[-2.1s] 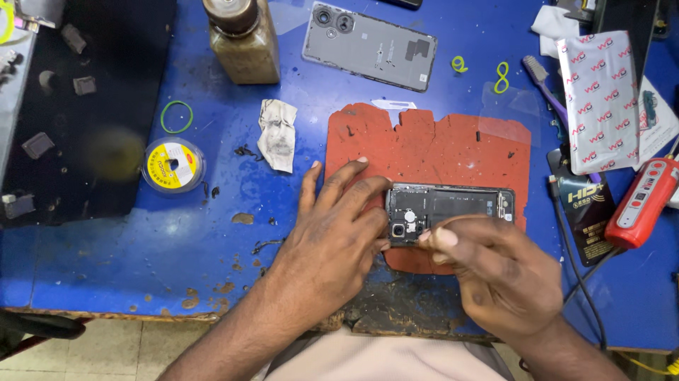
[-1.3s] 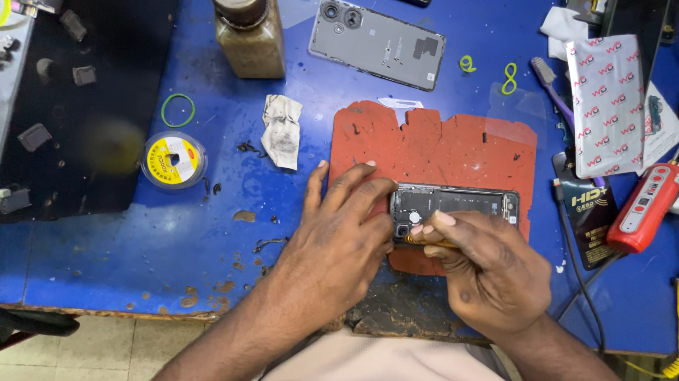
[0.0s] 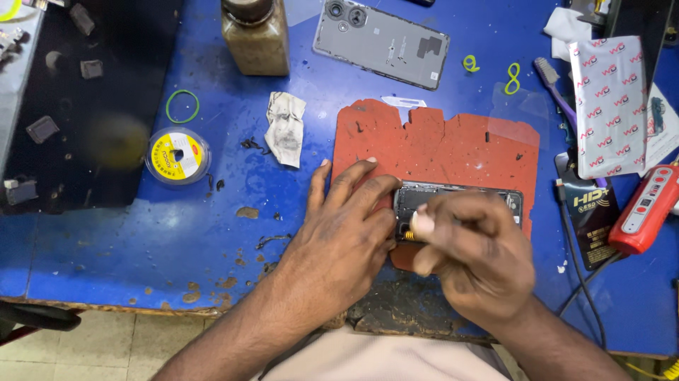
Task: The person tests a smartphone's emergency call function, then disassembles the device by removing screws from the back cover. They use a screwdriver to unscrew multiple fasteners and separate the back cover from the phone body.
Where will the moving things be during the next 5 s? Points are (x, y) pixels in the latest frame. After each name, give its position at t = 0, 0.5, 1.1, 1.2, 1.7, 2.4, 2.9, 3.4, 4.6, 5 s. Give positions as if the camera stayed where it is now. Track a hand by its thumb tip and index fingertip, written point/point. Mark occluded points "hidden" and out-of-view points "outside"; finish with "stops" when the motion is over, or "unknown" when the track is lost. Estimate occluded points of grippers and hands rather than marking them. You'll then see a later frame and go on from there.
orange precision screwdriver: (415, 233) (414, 242) (470, 235) (468, 233) (441, 218) hidden hidden hidden (464, 212) (450, 213)
left hand: (381, 246)/(385, 228) (380, 246)/(385, 226) (396, 249)/(390, 232) (400, 249)/(393, 233) (378, 231)/(378, 214) (369, 175)/(376, 159) (435, 41)/(405, 42) (408, 115)/(388, 112) (397, 209)/(401, 202) (389, 122)/(389, 117)
right hand: (410, 250)/(425, 217) (426, 248)/(424, 238) (472, 234)/(508, 198) (469, 234)/(505, 196) (438, 222)/(458, 191) (415, 224)/(385, 227) (399, 235)/(383, 231) (434, 223)/(414, 216) (476, 204)/(494, 181) (420, 227)/(422, 212)

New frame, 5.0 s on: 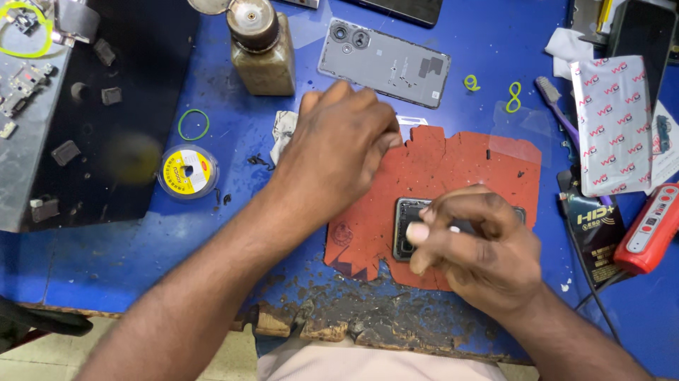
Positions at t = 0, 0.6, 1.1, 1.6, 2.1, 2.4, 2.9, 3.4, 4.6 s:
orange precision screwdriver: (449, 230) (431, 231) (415, 232) (413, 230) (420, 227) (439, 225) (472, 220) (459, 204) hidden
left hand: (391, 140)/(391, 134) (390, 68)/(401, 70) (407, 51)/(408, 56) (400, 52)/(421, 41) (396, 133)/(402, 132) (407, 155)/(395, 151) (414, 229)/(418, 213) (386, 100)/(399, 94) (401, 256)/(407, 196)
right hand: (421, 242)/(421, 229) (423, 243)/(414, 234) (413, 252)/(407, 246) (416, 249)/(409, 238) (442, 233)/(432, 220) (445, 230)/(432, 216) (478, 222)/(503, 195) (460, 200)/(473, 169) (461, 214)/(438, 190)

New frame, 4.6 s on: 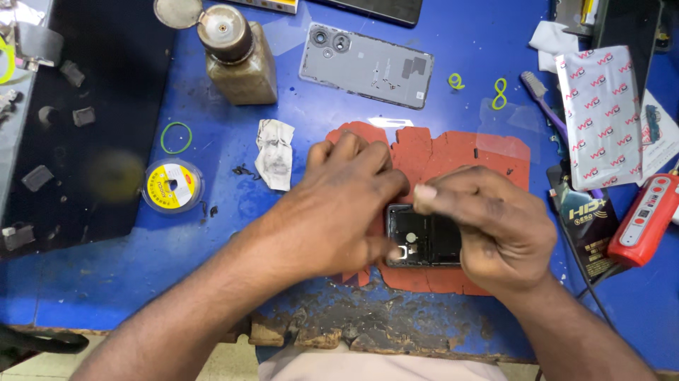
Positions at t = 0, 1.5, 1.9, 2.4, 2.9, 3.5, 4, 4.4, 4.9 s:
orange precision screwdriver: hidden (469, 211) (461, 206) (449, 207) (438, 207) (439, 204) (440, 202) (464, 209) (453, 224)
left hand: (392, 258)/(395, 198) (416, 234)/(420, 200) (414, 291)/(417, 198) (401, 279)/(409, 203) (400, 279)/(402, 204) (400, 277)/(401, 205) (419, 267)/(401, 191) (413, 223)/(417, 196) (401, 224)/(407, 213)
right hand: (450, 214)/(424, 192) (466, 210)/(487, 175) (457, 201)/(467, 172) (472, 215)/(450, 196) (465, 216)/(452, 195) (458, 209)/(446, 192) (447, 215)/(454, 179) (462, 207)/(478, 177) (449, 226)/(453, 196)

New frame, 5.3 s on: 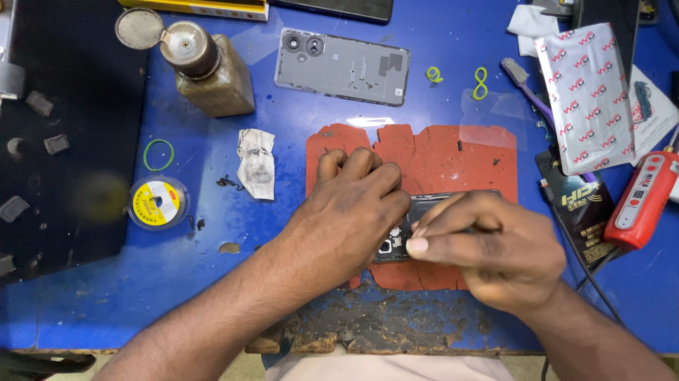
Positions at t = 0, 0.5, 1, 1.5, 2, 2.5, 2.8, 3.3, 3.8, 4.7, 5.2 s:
orange precision screwdriver: (434, 220) (428, 222) (422, 224) (430, 224) (421, 233) (407, 237) (398, 239) hidden hidden (420, 231) (476, 186)
left hand: (388, 222)/(394, 212) (388, 221)/(396, 210) (389, 221)/(394, 210) (398, 228)/(398, 208) (370, 192)/(377, 183) (356, 134)/(363, 126) (377, 77)/(368, 57) (358, 150)/(368, 138) (374, 274)/(371, 192) (391, 245)/(394, 217) (356, 82)/(363, 77)
right hand: (436, 239)/(419, 238) (457, 232)/(430, 223) (449, 232)/(428, 208) (454, 219)/(442, 199) (437, 227)/(433, 204) (393, 274)/(380, 274) (397, 256)/(387, 246) (415, 248)/(392, 250) (434, 243)/(399, 235) (456, 228)/(444, 212) (475, 182)/(500, 164)

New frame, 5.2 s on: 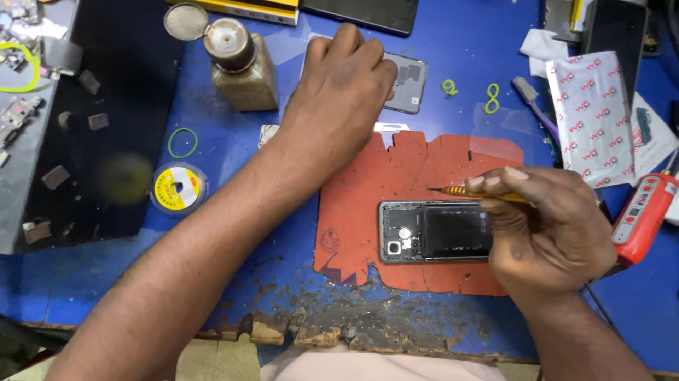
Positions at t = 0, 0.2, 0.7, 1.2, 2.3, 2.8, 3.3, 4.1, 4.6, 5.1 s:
orange precision screwdriver: (486, 194) (481, 197) (428, 203) (393, 212) (396, 202) (396, 202) (415, 203) (430, 203) (423, 197) (439, 197)
left hand: (375, 90)/(383, 86) (395, 71)/(387, 69) (388, 246)/(375, 180) (387, 270)/(383, 196) (388, 274)/(381, 196) (387, 274)/(378, 196) (388, 272)/(380, 196) (381, 228)/(380, 210) (371, 198)/(352, 203) (376, 217)/(368, 199)
right hand: (485, 190)/(510, 173) (478, 197)/(501, 180) (428, 202)/(440, 178) (403, 222)/(393, 221) (422, 207)/(407, 190) (409, 206)/(398, 182) (442, 204)/(432, 176) (428, 204)/(442, 170) (421, 195)/(425, 165) (435, 194)/(446, 164)

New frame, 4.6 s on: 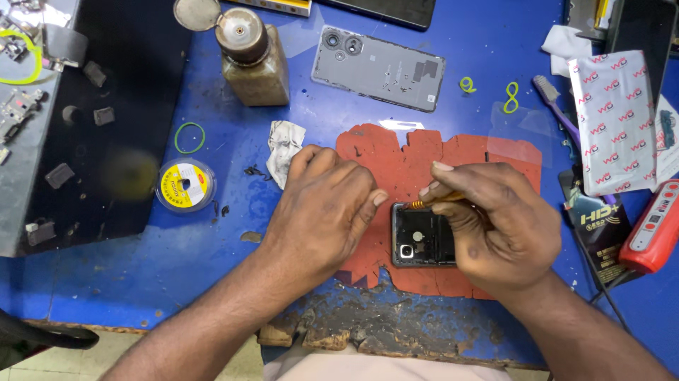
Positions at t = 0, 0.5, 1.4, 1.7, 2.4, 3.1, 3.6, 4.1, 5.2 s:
orange precision screwdriver: (439, 199) (457, 200) (537, 153) (550, 150) (519, 139) (457, 193) (566, 172) hidden (557, 154)
black smartphone body with exposed internals: (451, 236) (451, 236) (451, 236) (451, 236) (451, 236) (451, 236) (451, 236) (451, 236) (443, 223)
left hand: (384, 199)/(364, 203) (389, 218)/(381, 199) (430, 57)/(389, 72) (423, 27)/(376, 58) (318, 227)/(338, 215) (385, 183)/(370, 178) (404, 185)/(410, 179) (423, 51)/(385, 68) (204, 258)/(207, 252)
right hand: (436, 197)/(443, 167) (453, 197)/(467, 166) (542, 150)/(590, 130) (559, 145)/(613, 125) (519, 151)/(513, 116) (458, 194)/(469, 164) (572, 167)/(621, 139) (513, 182)/(498, 154) (469, 268)/(461, 187)

